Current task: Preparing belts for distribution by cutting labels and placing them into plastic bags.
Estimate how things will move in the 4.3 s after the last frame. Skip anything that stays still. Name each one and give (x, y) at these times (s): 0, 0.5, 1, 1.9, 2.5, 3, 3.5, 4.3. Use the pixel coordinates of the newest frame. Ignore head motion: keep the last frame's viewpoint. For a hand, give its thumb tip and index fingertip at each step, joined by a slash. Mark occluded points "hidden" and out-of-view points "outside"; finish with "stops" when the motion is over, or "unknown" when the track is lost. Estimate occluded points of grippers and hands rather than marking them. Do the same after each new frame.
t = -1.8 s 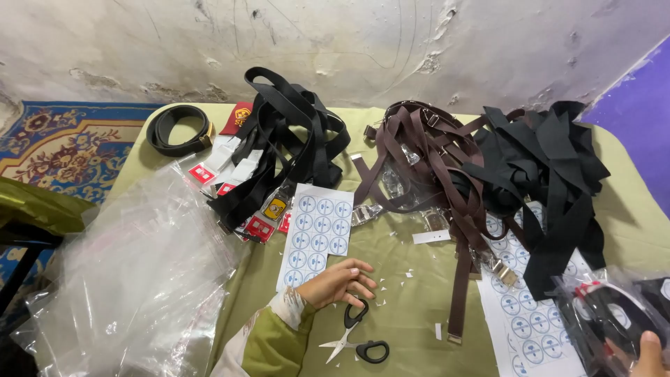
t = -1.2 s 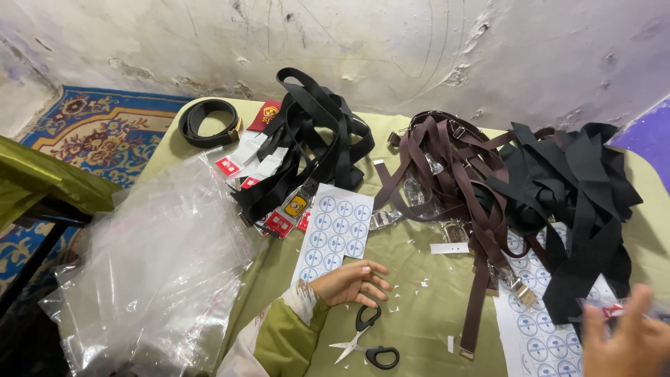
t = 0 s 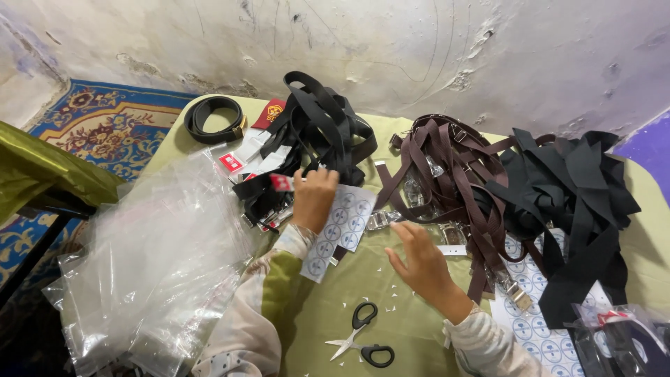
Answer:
black belt with red tag: (317, 171) (391, 218) (414, 228) (343, 240) (345, 302) (372, 298) (356, 301) (303, 286)
left hand: (331, 183)/(332, 184) (372, 229)/(366, 223) (235, 171)/(246, 183) (98, 203)/(91, 190) (73, 242)/(88, 232) (109, 256)/(128, 249) (235, 241)/(235, 210) (387, 319)/(380, 290)
right hand: (389, 248)/(393, 226) (411, 258)/(422, 231) (489, 254)/(507, 248) (573, 276)/(573, 263) unknown

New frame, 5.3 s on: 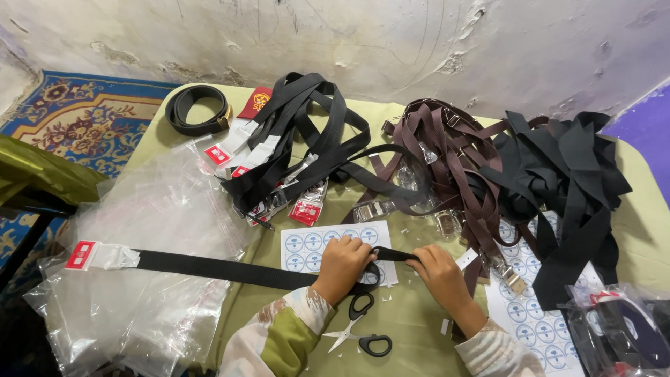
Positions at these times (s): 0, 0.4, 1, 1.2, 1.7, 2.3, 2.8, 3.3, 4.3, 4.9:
black belt with red tag: (293, 280) (293, 279) (293, 283) (320, 289) (289, 271) (288, 270) (286, 271) (294, 271) (286, 249) (285, 238)
left hand: (376, 252)/(362, 257) (377, 251)/(364, 256) (376, 262)/(364, 254) (359, 261)/(360, 258) (358, 252)/(354, 249) (355, 254)/(361, 251) (354, 252)/(361, 257) (389, 274)/(381, 259) (369, 263)/(362, 260) (376, 264)/(371, 249)
right hand: (408, 261)/(415, 256) (395, 290)/(395, 282) (407, 277)/(404, 278) (423, 271)/(421, 269) (407, 266)/(411, 261) (405, 264)/(411, 248) (388, 295)/(382, 285) (381, 301)/(392, 261) (403, 269)/(410, 256) (396, 285)/(403, 258)

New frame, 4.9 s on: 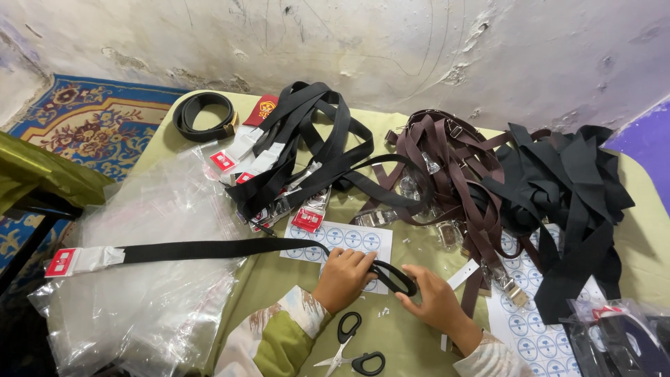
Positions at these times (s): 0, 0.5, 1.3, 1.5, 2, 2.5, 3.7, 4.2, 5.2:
black belt with red tag: (288, 244) (289, 254) (298, 264) (298, 270) (300, 260) (306, 266) (314, 260) (326, 268) (384, 271)
left hand: (377, 273)/(373, 258) (379, 273)/(384, 265) (391, 294)/(369, 270) (389, 286)/(376, 272) (377, 276)/(383, 260) (383, 283)/(386, 268) (375, 271)/(376, 256) (379, 280)/(391, 271) (382, 274)/(376, 257)
right hand: (397, 294)/(405, 267) (393, 304)/(398, 279) (398, 289)/(414, 256) (399, 291)/(416, 262) (412, 289)/(406, 274) (390, 304)/(392, 272) (406, 294)/(400, 279) (391, 310)/(396, 276) (399, 289)/(412, 259)

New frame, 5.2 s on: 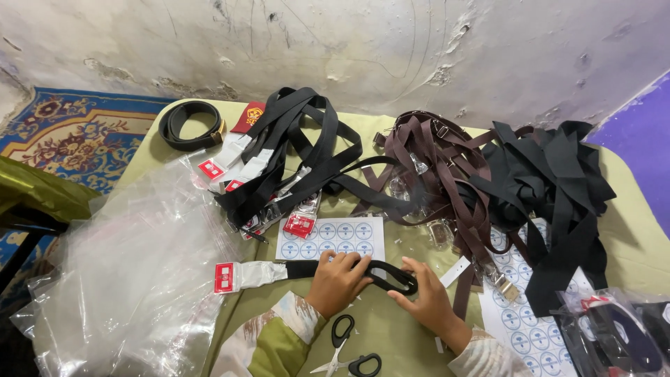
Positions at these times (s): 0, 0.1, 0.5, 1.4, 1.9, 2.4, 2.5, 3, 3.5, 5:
black belt with red tag: (377, 272) (377, 273) (373, 286) (382, 276) (373, 289) (371, 313) (374, 307) (387, 283) (386, 287) (393, 288)
left hand: (375, 276)/(368, 259) (371, 271)/(369, 255) (374, 278)/(359, 270) (376, 286)/(354, 273) (369, 282)/(336, 264) (377, 298)/(350, 277) (378, 295)/(351, 277) (382, 295)/(367, 269) (370, 274)/(373, 272) (357, 274)/(379, 258)
right hand: (392, 290)/(404, 259) (401, 290)/(401, 265) (387, 307)/(391, 279) (389, 288)/(399, 264) (393, 303)/(391, 286) (375, 326)/(378, 288) (375, 319)/(383, 290) (395, 298)/(403, 266) (399, 288)/(390, 279) (390, 310)/(371, 300)

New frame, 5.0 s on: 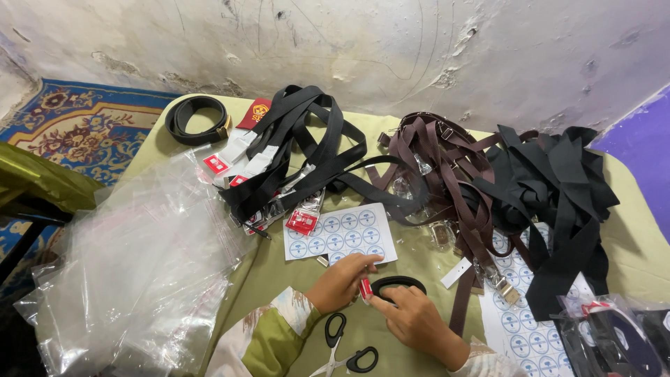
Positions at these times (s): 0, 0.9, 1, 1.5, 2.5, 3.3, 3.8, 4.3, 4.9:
black belt with red tag: (394, 287) (394, 287) (393, 286) (395, 284) (395, 283) (394, 282) (369, 296) stops
clear plastic bag: hidden hidden (163, 242) (173, 232) (271, 165) (358, 220) (344, 208) (342, 210) (349, 214)
left hand: (358, 272)/(380, 257) (241, 212)/(224, 209) (248, 212)/(229, 209) (257, 254)/(221, 206) (309, 232)/(312, 211) (352, 281)/(363, 251) (350, 271)/(349, 234) (345, 260)/(333, 231) (347, 253)/(341, 245)
right hand: (390, 309)/(371, 299) (386, 304)/(375, 304) (386, 303)/(373, 301) (391, 305)/(367, 287) (388, 305)/(369, 293) (387, 307)/(377, 292) (385, 316)/(362, 313) (373, 326)/(373, 318) (379, 321)/(379, 320)

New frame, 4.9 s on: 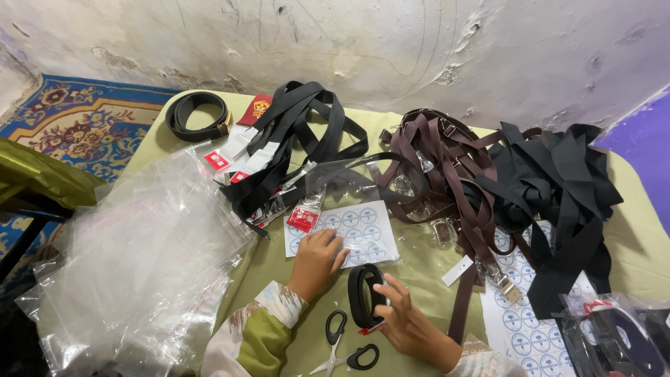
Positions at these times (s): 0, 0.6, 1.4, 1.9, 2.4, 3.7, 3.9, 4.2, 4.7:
black belt with red tag: (366, 296) (367, 291) (395, 276) (382, 284) (387, 294) (386, 283) (383, 285) (382, 279) (380, 272)
clear plastic bag: (350, 212) (349, 211) (356, 211) (378, 224) (384, 225) (344, 227) (360, 239) (372, 244) (371, 248)
left hand: (348, 250)/(342, 243) (360, 258)/(359, 246) (345, 256)/(356, 239) (361, 261)/(354, 253) (361, 275)/(366, 250) (358, 268)/(369, 242) (369, 280)/(382, 257) (373, 291)/(386, 259) (372, 287)/(383, 263)
right hand: (380, 319)/(380, 318) (378, 316)/(379, 310) (411, 299)/(415, 265) (407, 296)/(394, 277) (407, 313)/(400, 299) (406, 300)/(398, 301) (393, 306)/(393, 305) (395, 302)/(401, 303) (398, 303)/(400, 300)

